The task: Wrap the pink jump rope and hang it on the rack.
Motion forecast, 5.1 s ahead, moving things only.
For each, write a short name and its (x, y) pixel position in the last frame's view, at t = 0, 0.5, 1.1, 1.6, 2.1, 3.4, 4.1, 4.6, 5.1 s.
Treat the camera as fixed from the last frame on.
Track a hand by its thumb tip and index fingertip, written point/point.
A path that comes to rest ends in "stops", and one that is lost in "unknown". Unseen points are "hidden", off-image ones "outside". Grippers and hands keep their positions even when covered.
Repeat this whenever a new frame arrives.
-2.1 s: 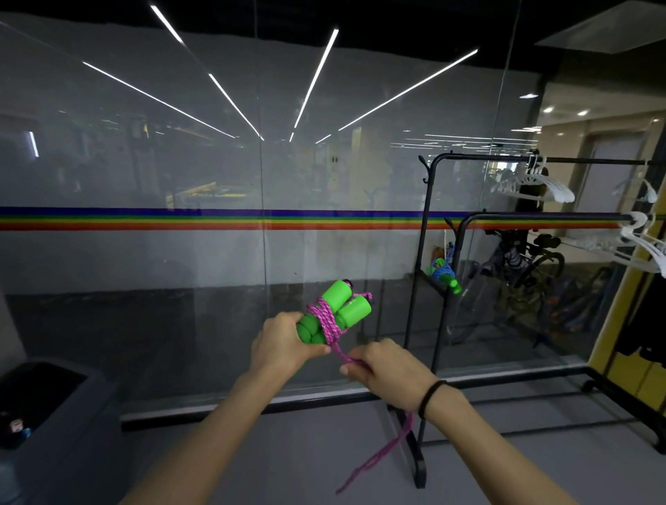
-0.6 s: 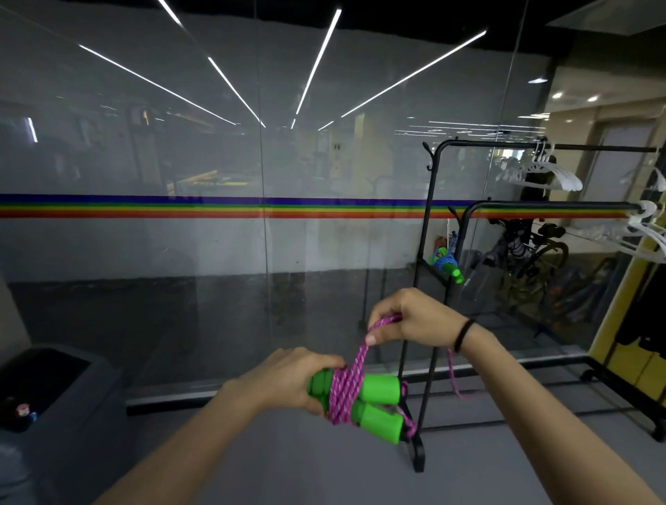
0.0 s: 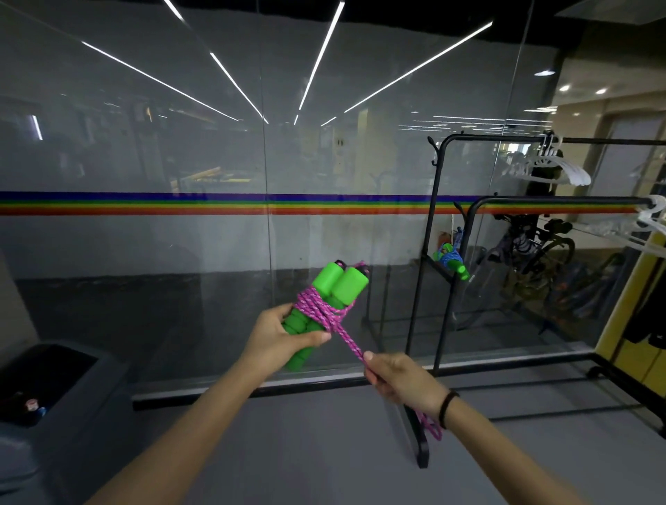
magenta-pink jump rope with green handles: (322, 309) (353, 384) (366, 351) (325, 320) (314, 316) (346, 302) (350, 307) (348, 322) (347, 327)
left hand: (330, 342)/(320, 323) (334, 395)/(342, 360) (371, 391)/(365, 357) (341, 345)/(329, 324) (331, 347)/(322, 331) (378, 343)/(348, 306) (376, 345)/(365, 324) (365, 370)/(359, 345) (364, 370)/(355, 336)
right hand: (362, 352)/(375, 384) (349, 358)/(352, 351) (372, 343)/(363, 345) (362, 319)/(372, 344) (383, 311)/(384, 325) (380, 304)/(385, 283) (379, 310)/(375, 306) (368, 330)/(370, 312) (369, 336)/(370, 329)

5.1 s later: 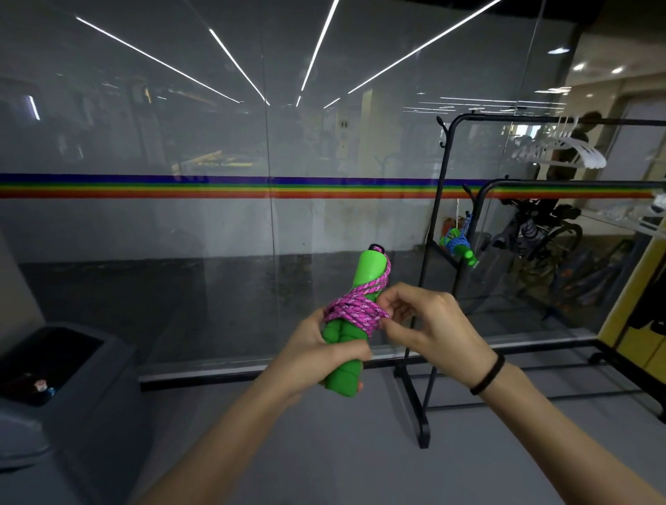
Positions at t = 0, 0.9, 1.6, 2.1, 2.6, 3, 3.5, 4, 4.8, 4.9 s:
magenta-pink jump rope with green handles: (355, 312) (347, 308) (355, 316) (358, 324) (361, 330) (352, 346) (329, 331) (369, 359) (387, 409) (389, 427)
left hand: (373, 356)/(363, 321) (373, 352)/(360, 334) (377, 368)/(365, 325) (373, 374)/(368, 339) (376, 363)/(368, 335) (375, 362)/(377, 365) (345, 368)/(344, 363) (368, 373)/(375, 371) (414, 439)/(402, 408) (411, 421)/(395, 412)
right hand: (378, 321)/(379, 315) (364, 301)/(368, 306) (376, 306)/(372, 312) (376, 321)/(381, 325) (386, 330)/(377, 338) (359, 357)/(370, 360) (389, 274)/(396, 295) (373, 265)/(384, 284) (384, 287)/(396, 311) (386, 294)/(400, 317)

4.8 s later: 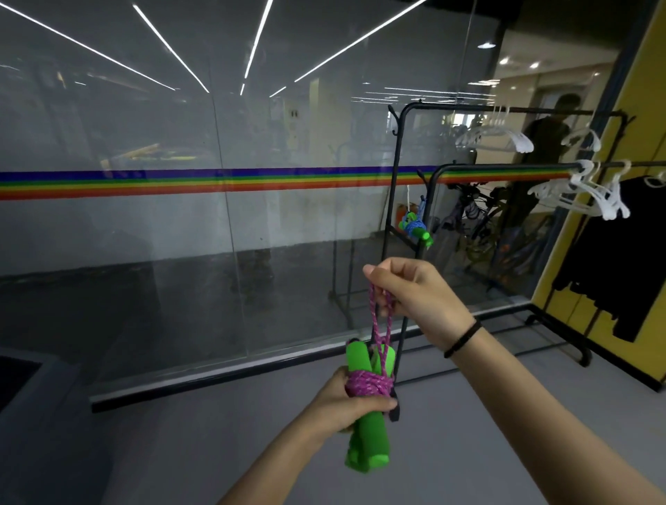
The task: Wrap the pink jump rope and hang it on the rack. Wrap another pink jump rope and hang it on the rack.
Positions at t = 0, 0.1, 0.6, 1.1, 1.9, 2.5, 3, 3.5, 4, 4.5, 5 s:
magenta-pink jump rope with green handles: (369, 385) (372, 401) (396, 389) (388, 287) (367, 218) (384, 178) (387, 190) (382, 185) stops
left hand: (400, 407)/(385, 381) (396, 391)/(380, 385) (384, 292)/(390, 291) (402, 225)/(406, 228) (377, 169)/(379, 170) (390, 131)/(391, 130) (390, 144)/(393, 142) (373, 155)/(375, 154) (361, 211)/(367, 210) (303, 286)/(311, 284) (212, 399)/(225, 392)
right hand: (364, 268)/(378, 289) (366, 275)/(381, 294) (379, 265)/(387, 278) (405, 222)/(409, 221) (380, 168)/(380, 168) (394, 126)/(395, 126) (396, 138)/(397, 137) (377, 158)/(375, 156) (371, 213)/(368, 213) (324, 282)/(325, 284) (239, 388)/(238, 391)

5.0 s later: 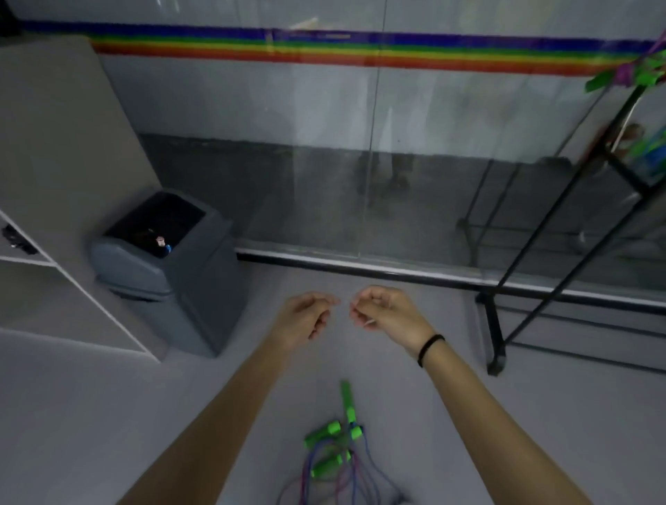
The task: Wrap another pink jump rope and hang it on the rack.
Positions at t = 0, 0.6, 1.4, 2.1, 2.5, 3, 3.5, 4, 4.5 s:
left hand: (324, 302)/(338, 302) (314, 399)/(319, 402) (311, 429)/(316, 432) (314, 433)/(319, 435) (309, 430)/(313, 432) (327, 443)/(324, 425) (318, 450)/(314, 452) (322, 450)/(318, 455) (328, 452)/(321, 457)
right hand: (354, 303)/(353, 308) (343, 410)/(339, 414) (335, 438)/(336, 431) (334, 439)/(338, 431) (336, 431)/(331, 423) (329, 436)/(327, 418) (349, 449)/(356, 451) (351, 463)/(347, 452) (344, 462)/(349, 462)

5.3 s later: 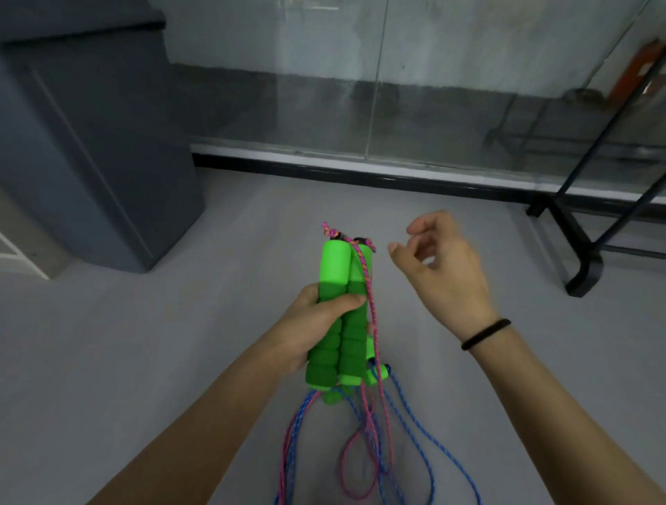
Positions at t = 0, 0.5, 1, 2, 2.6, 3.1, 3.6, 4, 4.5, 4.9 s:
left hand: (365, 300)/(366, 303) outside unknown
right hand: (393, 242)/(407, 234) outside unknown

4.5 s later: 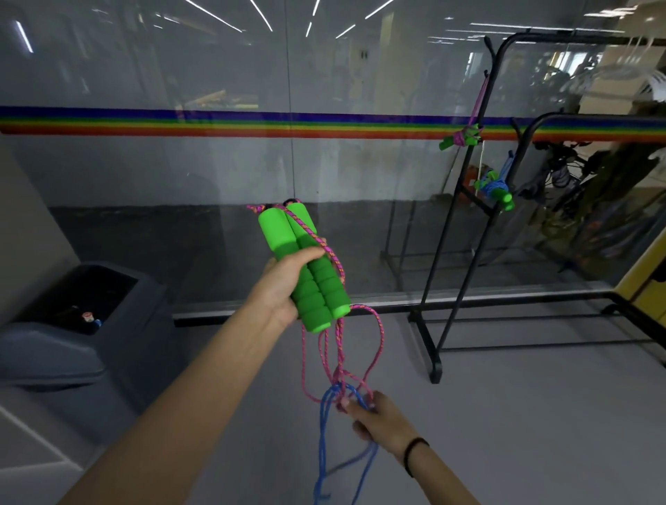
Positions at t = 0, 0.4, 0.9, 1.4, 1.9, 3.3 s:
pink-orange jump rope with green handles: (312, 276) (289, 334) (265, 387) (281, 400) (282, 389) (326, 325)
blue jump rope with green handles: (341, 437) (412, 379) (456, 274) (429, 222) (378, 276) (357, 414)
left hand: (325, 252)/(329, 242) (302, 330)/(300, 326) (278, 392)/(277, 390) (297, 407)/(296, 402) (305, 387)/(299, 387) (351, 315)/(358, 304)
right hand: (340, 404)/(358, 415) (395, 317)/(409, 295) (462, 131)/(466, 140) (509, 30)/(506, 15) (383, 104)/(366, 101) (406, 389)/(419, 382)

